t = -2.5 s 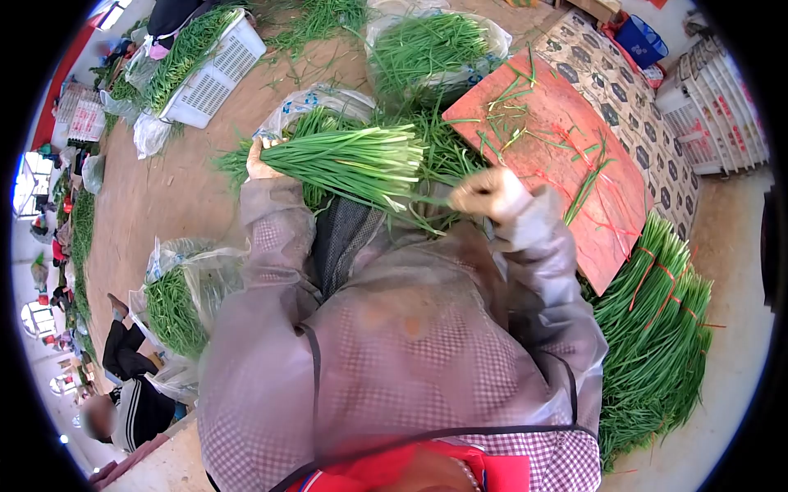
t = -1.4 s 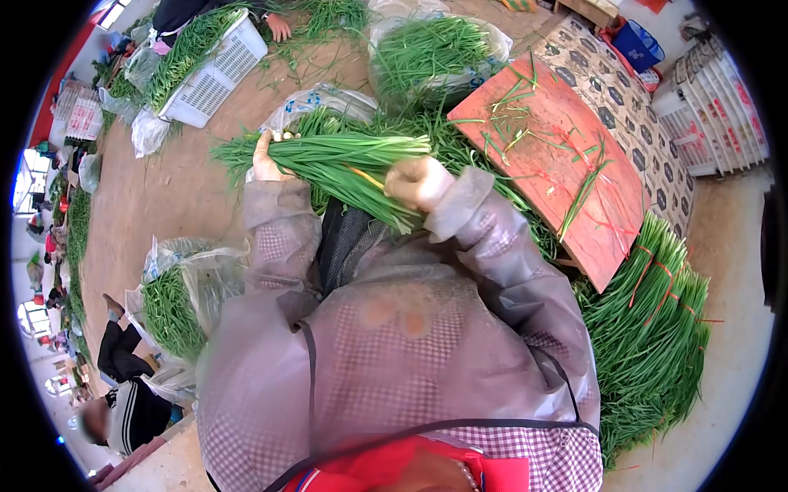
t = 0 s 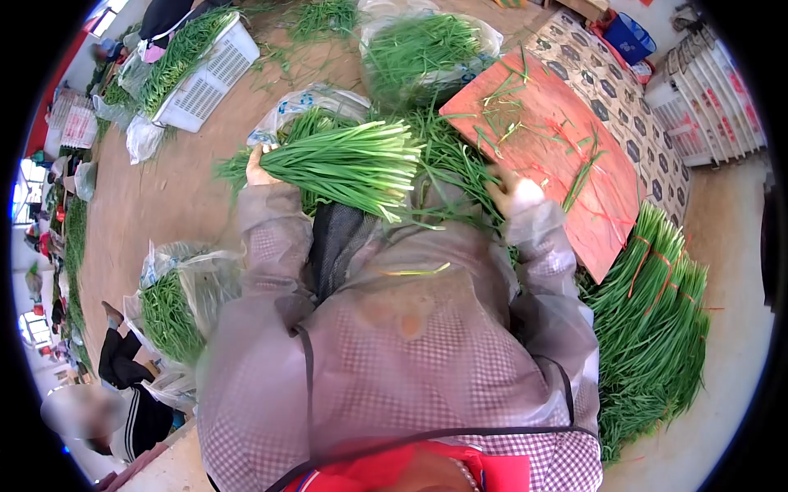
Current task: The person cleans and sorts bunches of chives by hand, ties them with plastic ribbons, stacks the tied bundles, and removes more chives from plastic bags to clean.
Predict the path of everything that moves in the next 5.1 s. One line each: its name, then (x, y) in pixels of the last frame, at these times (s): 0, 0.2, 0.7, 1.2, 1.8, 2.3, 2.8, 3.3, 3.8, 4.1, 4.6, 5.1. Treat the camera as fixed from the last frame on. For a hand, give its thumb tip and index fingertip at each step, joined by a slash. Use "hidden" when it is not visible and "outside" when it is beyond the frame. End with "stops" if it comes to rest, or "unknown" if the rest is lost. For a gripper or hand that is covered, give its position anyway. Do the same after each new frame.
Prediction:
bunch of green chives: (335, 164) (333, 164) (335, 163) (335, 161) (339, 156) (338, 158) (342, 159) (339, 161) (321, 166) (311, 162) (310, 166) (301, 174)
left hand: (260, 145)/(263, 149) (260, 144)/(264, 148) (262, 146)/(266, 149) (260, 149)/(264, 151) (264, 145)/(270, 143) (261, 149)/(268, 149) (265, 148)/(270, 149) (263, 152)/(268, 155) (234, 156)/(241, 164) (218, 153)/(222, 162) (214, 146)/(217, 151) (191, 165)/(191, 163)
right hand: (491, 186)/(495, 173) (421, 169)/(422, 152) (482, 182)/(484, 175) (466, 164)/(469, 163) (405, 201)/(417, 199) (481, 208)/(485, 197) (407, 202)/(407, 213) (432, 215)/(438, 189) (499, 186)/(504, 185) (448, 187)/(448, 167) (393, 190)/(388, 190) (415, 197)/(409, 189)

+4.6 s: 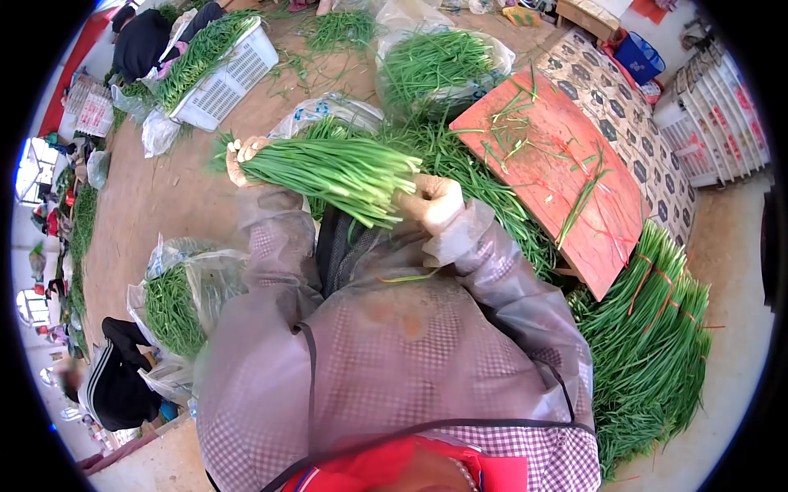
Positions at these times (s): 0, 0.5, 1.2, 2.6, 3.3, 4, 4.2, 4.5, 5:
bunch of green chives: (323, 171) (313, 177) (310, 170) (335, 155) (342, 121) (341, 121) (349, 124) (347, 115) (353, 140)
left hand: (232, 145)/(235, 149) (210, 160)/(209, 158) (210, 162)/(212, 156) (246, 117)/(252, 125) (253, 110)/(260, 115) (254, 117)/(261, 121) (261, 114)/(267, 116) (256, 113)/(262, 115) (288, 158)/(292, 154)
right hand: (399, 197)/(395, 197) (421, 204)/(416, 197) (435, 205)/(426, 196) (427, 154)/(425, 147) (405, 170)/(394, 170) (447, 173)/(440, 164) (433, 153)/(427, 159) (417, 208)/(417, 196) (473, 138)/(425, 122)

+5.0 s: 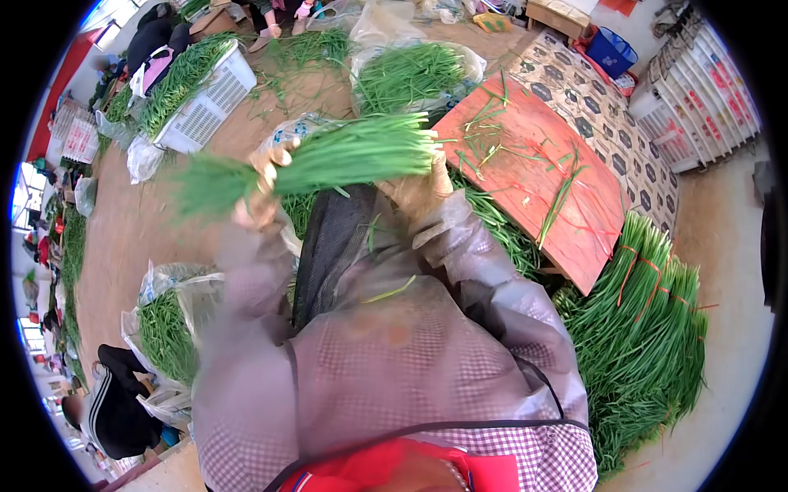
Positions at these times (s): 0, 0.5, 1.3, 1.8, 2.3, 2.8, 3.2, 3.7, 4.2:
bunch of green chives: (326, 160) (365, 239) (357, 238) (359, 236) (357, 237) (353, 236) (349, 236) (353, 236) (332, 234)
left hand: (267, 181)/(270, 177) (306, 323)/(334, 301) (308, 175)/(308, 134) (359, 245)/(391, 224) (355, 243)/(384, 228) (344, 241)/(379, 228) (339, 241)/(376, 226) (349, 244)/(380, 227) (316, 237)/(358, 211)
right hand: (441, 149)/(396, 137) (406, 183)/(388, 175) (399, 191)/(371, 154) (390, 186)/(397, 146) (405, 181)/(406, 173) (419, 160)/(416, 166) (441, 151)/(437, 159) (391, 184)/(388, 170) (506, 128)/(506, 127)

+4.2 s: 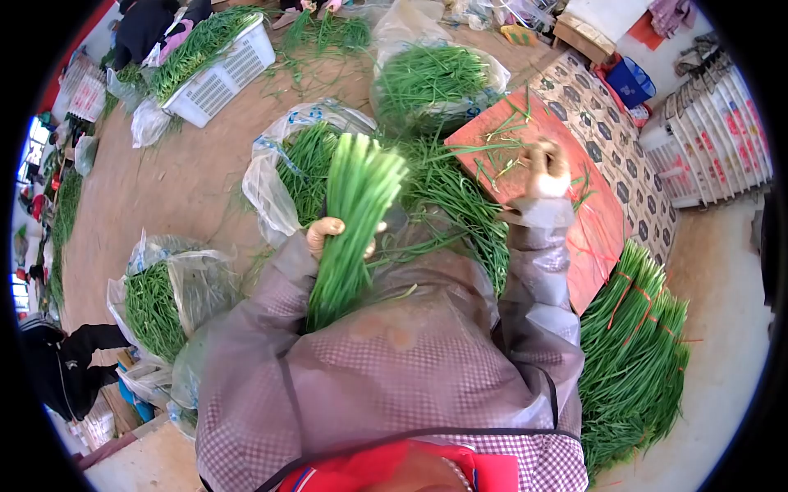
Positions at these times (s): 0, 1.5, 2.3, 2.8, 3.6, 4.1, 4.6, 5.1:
bunch of green chives: (352, 228) (372, 242) (374, 248) (381, 253) (382, 245) (382, 250) (422, 216) (496, 155)
left hand: (337, 229)/(380, 207) (372, 188)/(367, 188) (392, 181)/(381, 194) (402, 156)/(408, 153) (381, 157)/(384, 168) (414, 184)/(419, 188) (340, 112)/(357, 116) (416, 207)/(430, 177)
right hand: (536, 148)/(536, 146) (396, 191)/(397, 160) (389, 203)/(387, 174) (404, 214)/(397, 178) (420, 203)/(407, 174) (420, 190)/(406, 164) (522, 154)/(512, 130) (606, 128)/(608, 115)

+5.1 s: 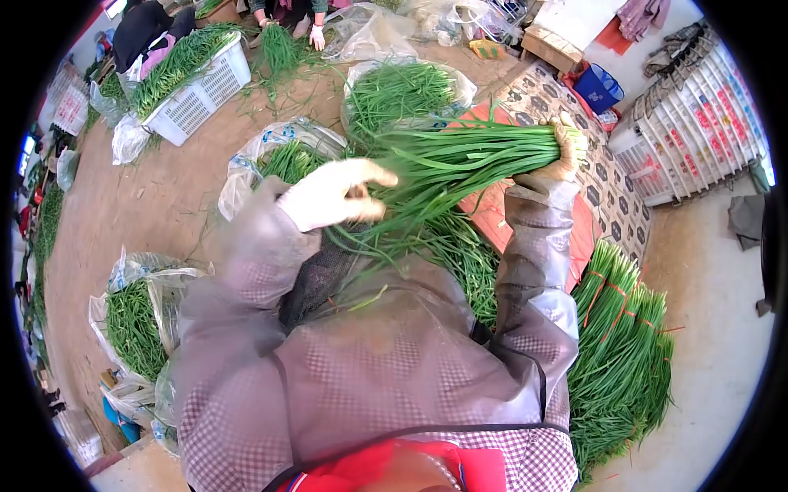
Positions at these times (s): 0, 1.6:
bunch of green chives: (456, 164) (396, 152)
left hand: (378, 214)/(391, 186) (348, 206)/(364, 217)
right hand: (560, 130)/(563, 117) (374, 208)/(363, 205)

